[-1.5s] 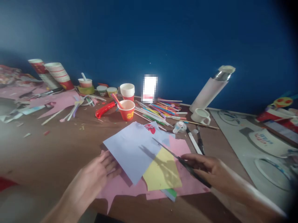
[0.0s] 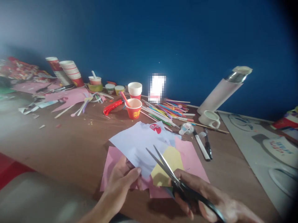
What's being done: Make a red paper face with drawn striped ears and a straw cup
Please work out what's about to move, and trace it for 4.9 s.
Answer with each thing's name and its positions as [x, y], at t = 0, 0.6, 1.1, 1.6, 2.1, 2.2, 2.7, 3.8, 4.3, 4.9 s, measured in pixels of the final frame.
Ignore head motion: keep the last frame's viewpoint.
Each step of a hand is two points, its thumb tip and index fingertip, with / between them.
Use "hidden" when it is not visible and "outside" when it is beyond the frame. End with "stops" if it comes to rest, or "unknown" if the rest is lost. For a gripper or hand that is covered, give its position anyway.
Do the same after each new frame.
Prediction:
black-handled scissors: [175, 180] [178, 186] [169, 185] [167, 185] stops
pale blue paper sheet: [139, 147] [137, 144] [140, 145] [141, 146] [141, 146] [141, 146] [141, 146] [145, 152] stops
left hand: [143, 166]/[141, 164] [140, 161]/[139, 158] [146, 165]/[143, 159] [148, 167]/[144, 160] [147, 167]/[144, 161] [147, 167]/[144, 161] [145, 168]/[143, 162] [148, 176]/[146, 176] [146, 170]/[143, 177] [144, 170]/[142, 172]
right hand: [196, 218]/[174, 197] [194, 218]/[188, 203] [180, 218]/[176, 204] [179, 215]/[171, 202] [177, 217]/[172, 202] [177, 218]/[169, 201] [175, 214]/[171, 200] [175, 221]/[166, 204] [174, 216]/[168, 203] [175, 217]/[169, 204]

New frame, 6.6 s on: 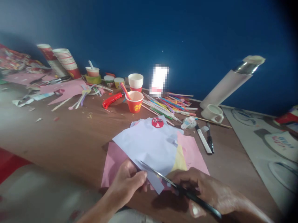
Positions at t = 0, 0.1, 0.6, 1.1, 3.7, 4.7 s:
black-handled scissors: [176, 186] [176, 186] [174, 184] [173, 175] hidden hidden
pale blue paper sheet: [148, 151] [148, 151] [150, 150] [153, 142] [166, 154] [166, 154]
left hand: [148, 174]/[150, 182] [149, 175]/[150, 183] [148, 173]/[147, 176] [144, 162]/[139, 157] [149, 177]/[150, 156] [150, 177]/[150, 156]
right hand: outside/[172, 195] [189, 221]/[172, 196] [188, 215]/[173, 195] [184, 197]/[170, 187] unknown

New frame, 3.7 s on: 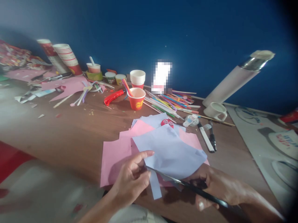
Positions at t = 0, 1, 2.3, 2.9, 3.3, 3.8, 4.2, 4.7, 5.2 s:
black-handled scissors: hidden hidden [169, 160] [169, 157] [168, 158] [176, 152] [177, 152] [177, 153] [170, 159]
pale blue paper sheet: [168, 151] [168, 151] [160, 149] [162, 147] [162, 149] [163, 146] stops
left hand: [151, 173]/[152, 153] [152, 174]/[152, 153] [151, 162]/[149, 150] [156, 165]/[152, 152] [158, 166]/[153, 152] [147, 165]/[145, 153] [152, 170]/[149, 158] [162, 173]/[166, 178] [164, 172]/[163, 179]

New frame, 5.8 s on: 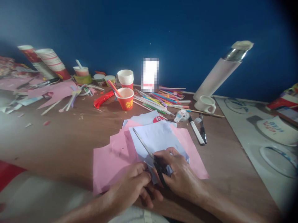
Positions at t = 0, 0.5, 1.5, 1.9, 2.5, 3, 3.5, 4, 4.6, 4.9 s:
black-handled scissors: [154, 158] [153, 160] [154, 159] [158, 155] [158, 150] [169, 140] [171, 144] [170, 143] stops
left hand: [155, 173]/[156, 177] [155, 173]/[156, 178] [157, 176]/[158, 179] [156, 174]/[160, 179] [154, 171]/[157, 175] [151, 172]/[155, 177] [151, 173]/[154, 178] [154, 174]/[157, 179] [153, 175]/[149, 178] [152, 175]/[146, 179]
right hand: [158, 169]/[152, 159] [159, 170]/[152, 160] [158, 169]/[152, 160] [158, 165]/[156, 155] [168, 161]/[160, 149] [179, 148]/[175, 142] [183, 151]/[176, 146] [181, 149]/[178, 146] [170, 170]/[165, 170] [164, 180]/[157, 180]

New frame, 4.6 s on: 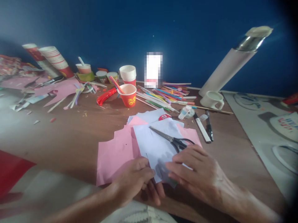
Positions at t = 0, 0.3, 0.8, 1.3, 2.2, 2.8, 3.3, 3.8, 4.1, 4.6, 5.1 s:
left hand: [157, 172]/[153, 175] [155, 172]/[150, 176] [156, 173]/[150, 177] [158, 174]/[153, 180] [157, 178]/[156, 196] [157, 181]/[155, 191] [156, 174]/[155, 193] [157, 175]/[154, 181] stops
right hand: [174, 167]/[169, 167] [168, 178]/[160, 177] [170, 177]/[164, 181] [168, 176]/[165, 180] [167, 175]/[163, 179] [168, 175]/[164, 180] [169, 177]/[163, 181] [171, 197]/[177, 204] [168, 186]/[171, 190] [165, 183]/[167, 183] [166, 183]/[166, 181]

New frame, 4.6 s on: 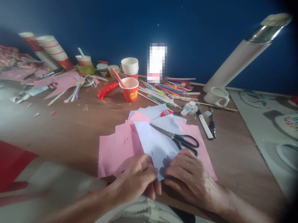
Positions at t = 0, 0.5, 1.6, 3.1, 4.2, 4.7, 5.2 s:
black-handled scissors: [174, 136] [174, 136] [174, 136] [174, 136] [198, 163] [188, 182] [178, 200]
pale blue paper sheet: [161, 143] [161, 143] [160, 143] [161, 144] [163, 147] [166, 146] [166, 144]
left hand: [158, 169]/[156, 174] [157, 170]/[156, 174] [158, 171]/[153, 175] [160, 167]/[159, 189] [160, 167]/[159, 190] [161, 168]/[158, 187] [164, 168]/[161, 183]
right hand: [166, 177]/[168, 177] [167, 177]/[167, 175] [172, 179]/[168, 182] [169, 179]/[171, 179] [205, 171]/[192, 166] unknown

